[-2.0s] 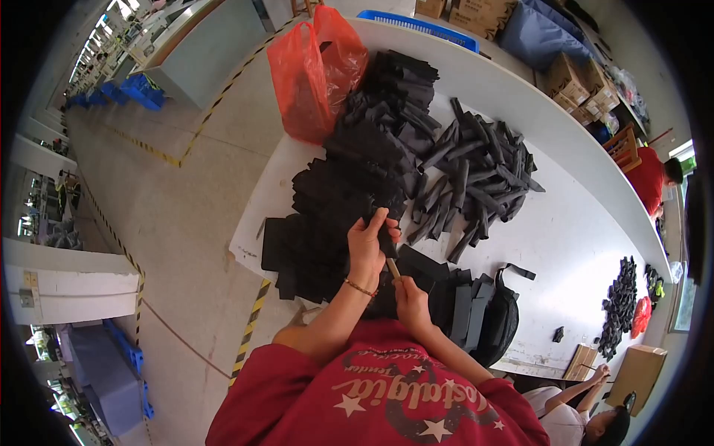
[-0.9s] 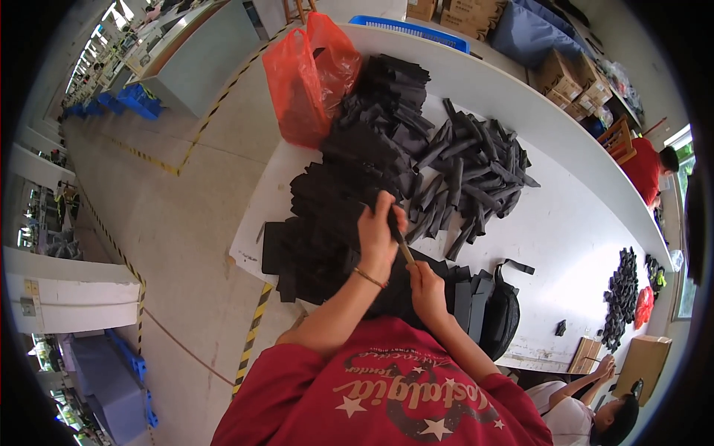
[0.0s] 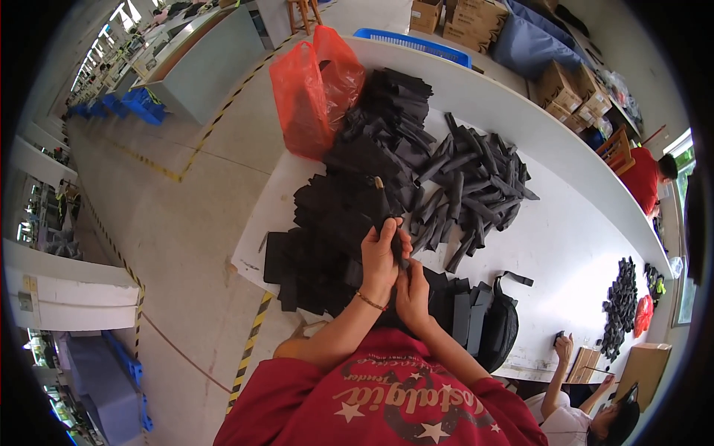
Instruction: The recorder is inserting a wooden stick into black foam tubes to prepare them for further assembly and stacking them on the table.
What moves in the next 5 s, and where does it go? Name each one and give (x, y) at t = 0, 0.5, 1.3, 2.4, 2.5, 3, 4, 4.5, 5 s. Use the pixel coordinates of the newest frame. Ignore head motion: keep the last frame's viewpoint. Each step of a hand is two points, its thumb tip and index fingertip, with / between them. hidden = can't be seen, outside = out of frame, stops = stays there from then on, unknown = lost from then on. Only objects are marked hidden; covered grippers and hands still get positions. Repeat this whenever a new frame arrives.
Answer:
wooden stick: (394, 231) (398, 231) (395, 298) (539, 173) (537, 158) (420, 264) (418, 264) (417, 264) (387, 247)
black foam tube: (390, 223) (394, 223) (367, 247) (472, 217) (485, 193) hidden hidden hidden hidden
left hand: (389, 219)/(398, 222) (392, 221)/(400, 222) (349, 193)/(358, 201) (425, 291)/(424, 305) (402, 288)/(399, 294) (368, 234)/(368, 233) (375, 226)/(375, 226) (378, 231)/(378, 232) (384, 239)/(389, 235)
right hand: (403, 269)/(404, 260) (404, 268)/(407, 258) (418, 331)/(416, 329) (492, 196)/(486, 202) (510, 174)/(509, 180) (450, 284)/(449, 280) (449, 284)/(450, 280) (447, 283)/(448, 278) (409, 280)/(408, 268)

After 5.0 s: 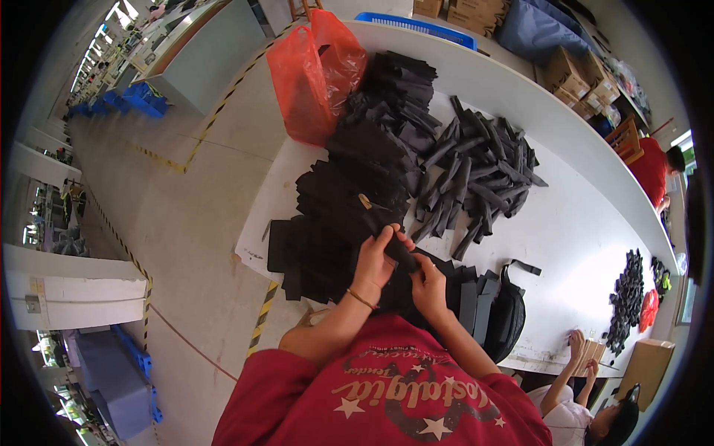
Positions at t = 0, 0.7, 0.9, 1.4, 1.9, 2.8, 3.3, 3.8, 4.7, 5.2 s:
wooden stick: (393, 235) (421, 298) (434, 306) (424, 235) (521, 199) (467, 182) (521, 165) (425, 250) (418, 261) (411, 263)
black foam tube: (392, 235) (390, 243) (405, 253) (417, 253) (458, 247) (434, 235) (469, 201) hidden hidden hidden
left hand: (389, 227)/(394, 223) (388, 214)/(396, 221) (398, 215)/(405, 221) (400, 214)/(407, 220) (450, 256)/(445, 269) (426, 210)/(429, 212) (436, 283)/(432, 300) (375, 231)/(375, 226) (365, 233)/(368, 225) (354, 234)/(357, 228)
right hand: (415, 269)/(414, 256) (437, 328)/(439, 326) (451, 340)/(457, 339) (428, 260)/(431, 256) (474, 229)/(472, 234) (447, 221)/(445, 220) (487, 187)/(487, 187) (449, 278)/(449, 273) (443, 287)/(444, 281) (436, 289)/(438, 283)

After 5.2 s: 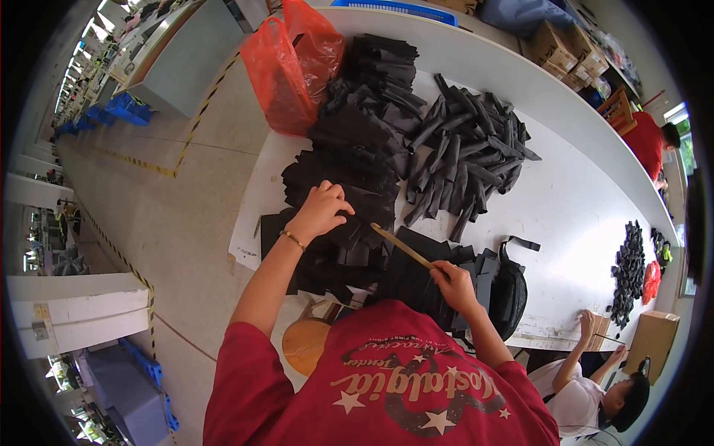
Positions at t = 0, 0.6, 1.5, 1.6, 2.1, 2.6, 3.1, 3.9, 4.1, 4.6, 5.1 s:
wooden stick: (405, 248) (396, 247) (389, 251) (391, 255) (427, 292) (431, 186) (521, 131) (395, 243) (397, 242) (373, 222) (374, 223)
black foam tube: (350, 225) (347, 227) (364, 209) (366, 212) (387, 237) (423, 236) (475, 170) hidden hidden hidden hidden
black foam tube: hidden hidden hidden hidden hidden hidden hidden (347, 226) (345, 227) (366, 218) (370, 221)
left hand: (344, 222)/(347, 216) (350, 218)/(352, 214) (370, 199)/(377, 201) (367, 195)/(375, 198) (363, 179)/(374, 183) (436, 236)/(440, 237) (401, 272)/(401, 279) (351, 219)/(352, 216) (346, 217)/(347, 215) (395, 245)/(399, 240) (368, 213)/(374, 212)
right hand: (434, 272)/(435, 266) (424, 267)/(425, 259) (397, 269)/(398, 269) (402, 278)/(403, 278) (447, 324)/(453, 322) (427, 219)/(430, 227) (497, 151)/(489, 157) (430, 260)/(429, 254) (434, 260)/(432, 253) (402, 248)/(400, 235) (394, 259)/(396, 253)

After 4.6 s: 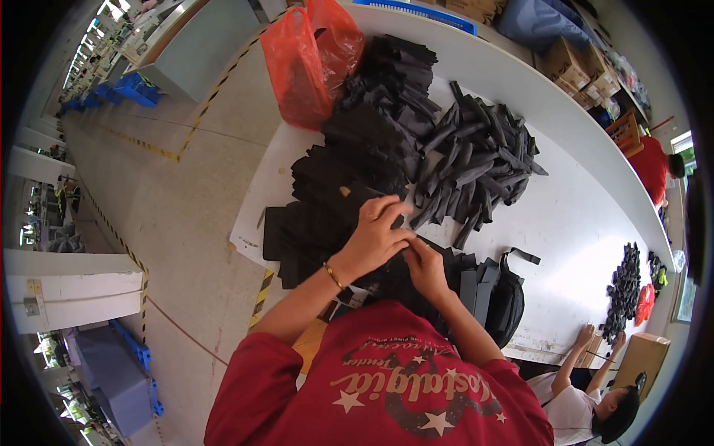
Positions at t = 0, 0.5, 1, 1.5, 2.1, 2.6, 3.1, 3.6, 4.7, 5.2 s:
wooden stick: (380, 223) (381, 224) (405, 287) (450, 194) (496, 173) (527, 163) (433, 230) (410, 244) (418, 283) (424, 218)
black foam tube: (374, 219) (378, 222) (369, 237) (413, 239) (407, 236) (468, 205) hidden hidden hidden hidden
black foam tube: hidden hidden hidden hidden hidden hidden (374, 216) (384, 227) (385, 230) (410, 240)
left hand: (401, 248)/(406, 243) (376, 214)/(382, 213) (350, 187)/(361, 192) (404, 199)/(405, 199) (411, 243)/(414, 259) (427, 277)/(425, 294) (366, 217)/(368, 215) (382, 224)/(384, 223) (379, 194)/(389, 203) (395, 202)/(402, 205)
right hand: (408, 251)/(406, 238) (398, 261)/(400, 255) (426, 317)/(430, 316) (430, 233)/(427, 236) (470, 211)/(465, 217) (490, 180)/(480, 188) (458, 256)/(455, 249) (428, 257)/(426, 247) (437, 316)/(442, 318) (420, 247)/(421, 244)

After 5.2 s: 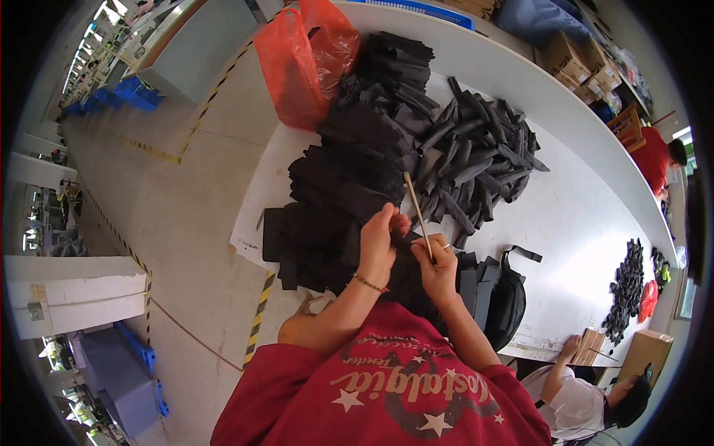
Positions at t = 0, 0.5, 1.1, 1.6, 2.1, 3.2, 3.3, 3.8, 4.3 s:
wooden stick: (419, 217) (537, 169) (462, 173) (522, 160) (436, 231) (414, 243) (403, 235) (385, 219) (400, 252)
black foam tube: (406, 240) (461, 232) (418, 229) (455, 197) hidden hidden hidden hidden hidden
black foam tube: hidden hidden hidden hidden (384, 218) (398, 234) (402, 234) (381, 217) (388, 218)
left hand: (390, 202)/(397, 205) (438, 267)/(438, 280) (417, 202)/(419, 201) (424, 255)/(423, 267) (382, 210)/(382, 209) (400, 228)/(402, 227) (405, 230)/(410, 224) (386, 215)/(391, 214) (394, 204)/(396, 206)
right hand: (415, 247)/(416, 244) (494, 191)/(487, 192) (428, 221)/(432, 218) (474, 181)/(472, 187) (461, 259)/(459, 254) (428, 259)/(428, 248) (420, 255)/(420, 243) (403, 253)/(403, 250) (405, 269)/(406, 272)

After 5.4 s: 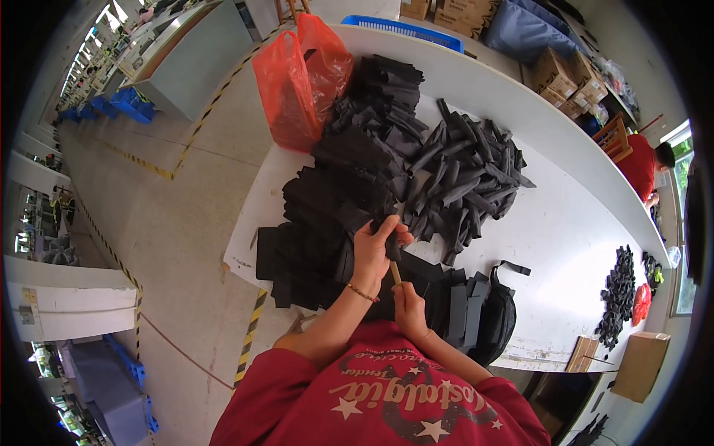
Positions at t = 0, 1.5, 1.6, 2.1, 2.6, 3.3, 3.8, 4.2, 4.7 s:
wooden stick: (394, 268) (403, 289) (405, 291) (402, 287) (413, 285) (421, 289) (448, 289) (483, 218) (485, 212)
black foam tube: (387, 232) (386, 238) (388, 238) (383, 232) (399, 240) (402, 242) (407, 260) (441, 274) (428, 258)
left hand: (394, 216)/(397, 221) (380, 217)/(390, 231) (382, 217)/(394, 231) (377, 213)/(390, 220) (406, 222)/(414, 228) (415, 234)/(420, 245) (392, 212)/(400, 218) (372, 197)/(387, 202) (418, 238)/(425, 252)
right hand: (399, 288)/(398, 288) (416, 324)/(419, 325) (420, 326)/(423, 328) (419, 321)/(420, 324) (422, 320)/(420, 323) (434, 326)/(433, 330) (428, 315)/(435, 314) (438, 272)/(440, 270) (438, 253)/(444, 247)

